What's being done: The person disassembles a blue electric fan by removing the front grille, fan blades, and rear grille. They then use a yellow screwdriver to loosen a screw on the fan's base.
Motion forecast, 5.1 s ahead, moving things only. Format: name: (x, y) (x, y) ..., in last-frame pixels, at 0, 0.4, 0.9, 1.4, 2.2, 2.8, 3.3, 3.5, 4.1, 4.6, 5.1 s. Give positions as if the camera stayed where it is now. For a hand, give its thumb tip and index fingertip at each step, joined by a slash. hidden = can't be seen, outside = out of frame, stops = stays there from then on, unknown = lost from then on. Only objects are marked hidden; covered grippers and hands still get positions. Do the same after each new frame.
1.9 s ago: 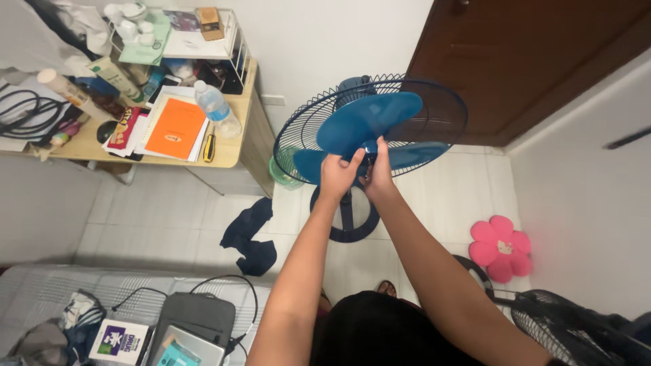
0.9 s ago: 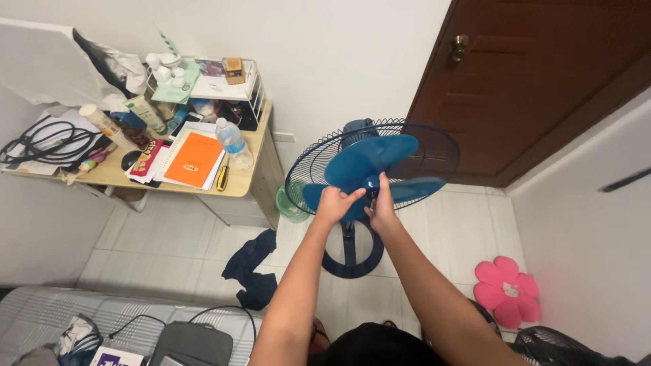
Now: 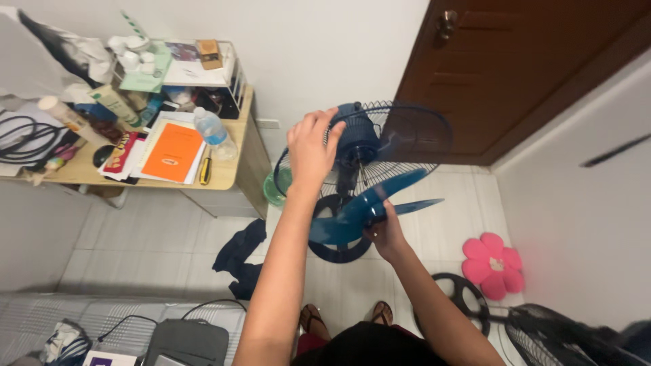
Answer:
blue three-blade fan propeller: (368, 210) (358, 243) (325, 255) (276, 272) outside outside outside outside outside hidden hidden
left hand: (342, 126)/(335, 111) (349, 135)/(344, 123) (281, 205)/(283, 199) (260, 285)/(253, 280) outside outside outside outside outside (334, 202)/(333, 198) (411, 109)/(408, 108)
right hand: (386, 199)/(374, 198) (361, 226)/(356, 238) (312, 256)/(329, 258) (268, 271)/(280, 257) outside outside outside outside outside (353, 211)/(347, 210) (390, 161)/(375, 169)

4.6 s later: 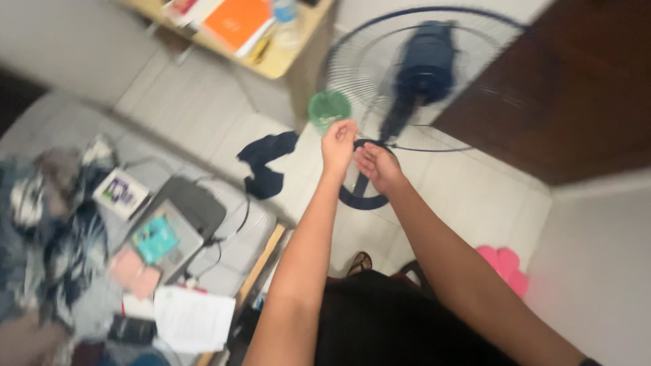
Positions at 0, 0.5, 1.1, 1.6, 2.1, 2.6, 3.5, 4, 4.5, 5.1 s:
left hand: (353, 122)/(354, 119) (496, 12)/(493, 7) (479, 29)/(477, 13) (465, 15)/(477, 17) (463, 21)/(472, 23) (445, 12)/(435, 17) (434, 26)/(434, 24) (424, 27)/(429, 28) (431, 15)/(431, 17) (434, 21)/(431, 22)
right hand: (370, 146)/(364, 143) (434, 103)/(413, 105) (415, 84)/(401, 90) (415, 78)/(411, 92) (411, 82)/(405, 101) (401, 79)/(410, 108) (397, 86)/(410, 105) (395, 90)/(409, 109) (408, 82)/(395, 99) (420, 96)/(392, 103)

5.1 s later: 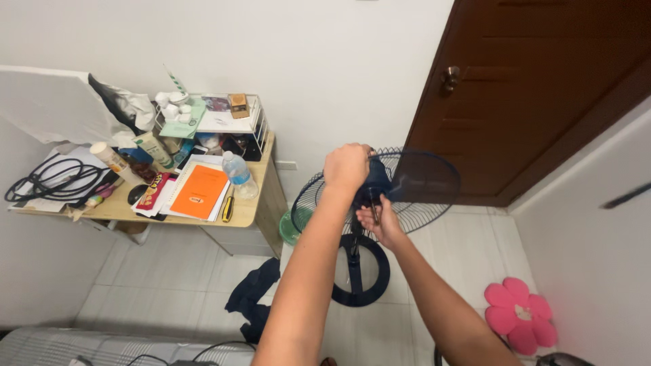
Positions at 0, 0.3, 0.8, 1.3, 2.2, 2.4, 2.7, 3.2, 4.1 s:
left hand: (370, 154)/(368, 155) (370, 155)/(369, 155) (371, 159)/(372, 159) (375, 157)/(374, 158) (375, 189)/(368, 183) (379, 199)/(369, 212) (381, 195)/(376, 208) (376, 196)/(375, 207) (391, 192)/(372, 207)
right hand: (383, 195)/(364, 208) (386, 197)/(367, 211) (384, 199)/(370, 212) (374, 198)/(369, 209) (396, 196)/(373, 208) (397, 197)/(377, 207) (394, 197)/(375, 206) (391, 202)/(372, 209) (394, 204)/(389, 210)

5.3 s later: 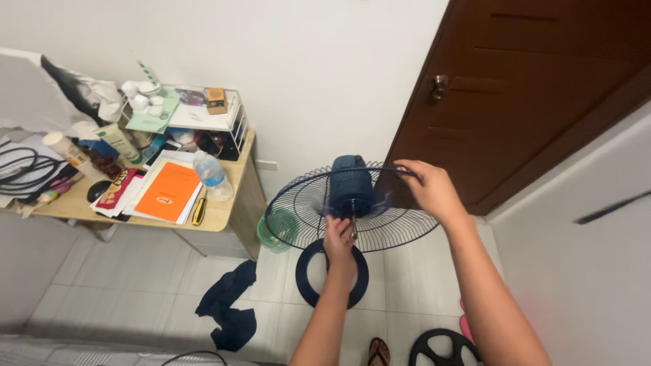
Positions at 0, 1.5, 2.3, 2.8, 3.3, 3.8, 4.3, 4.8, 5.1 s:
left hand: (336, 217)/(343, 219) (345, 165)/(348, 163) stops
right hand: (400, 172)/(396, 160) (365, 204)/(363, 227) (374, 199)/(363, 213) (369, 206)/(359, 217) (367, 211)/(353, 219) (360, 202)/(348, 214) (366, 209)/(361, 206) (359, 205)/(350, 215) (345, 210)/(358, 212)

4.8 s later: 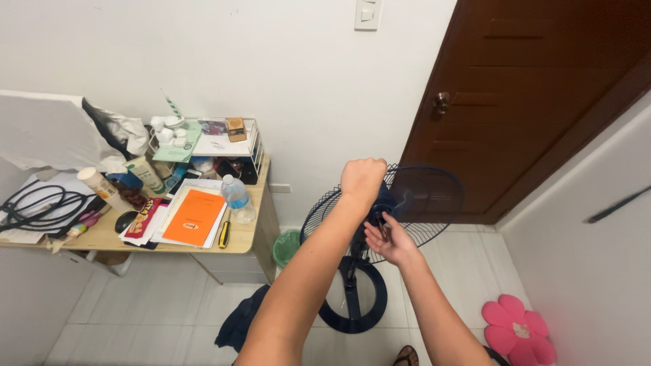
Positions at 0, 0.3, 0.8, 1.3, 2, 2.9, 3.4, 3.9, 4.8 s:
dark round grille lock nut: (379, 216) (382, 215) (378, 217) (384, 216) (383, 215) (381, 215) (385, 230) (386, 244) (389, 253)
right hand: (384, 212)/(375, 222) (371, 217)/(383, 219) (376, 212)/(376, 221) (402, 213)/(376, 232) (371, 215)/(386, 215) (369, 217)/(385, 217) (371, 230)/(389, 225) (402, 240)/(386, 245) (398, 247)/(388, 251)

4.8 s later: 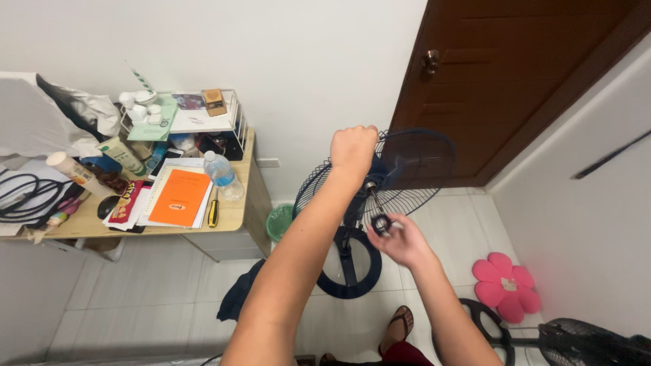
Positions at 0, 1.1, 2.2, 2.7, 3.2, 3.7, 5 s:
dark round grille lock nut: (381, 224) (375, 232) outside outside outside outside hidden
left hand: (366, 141)/(369, 141) (344, 183)/(337, 178) outside outside outside outside outside
right hand: (391, 216)/(380, 222) (376, 206)/(363, 227) outside outside outside outside (300, 321)/(290, 330)

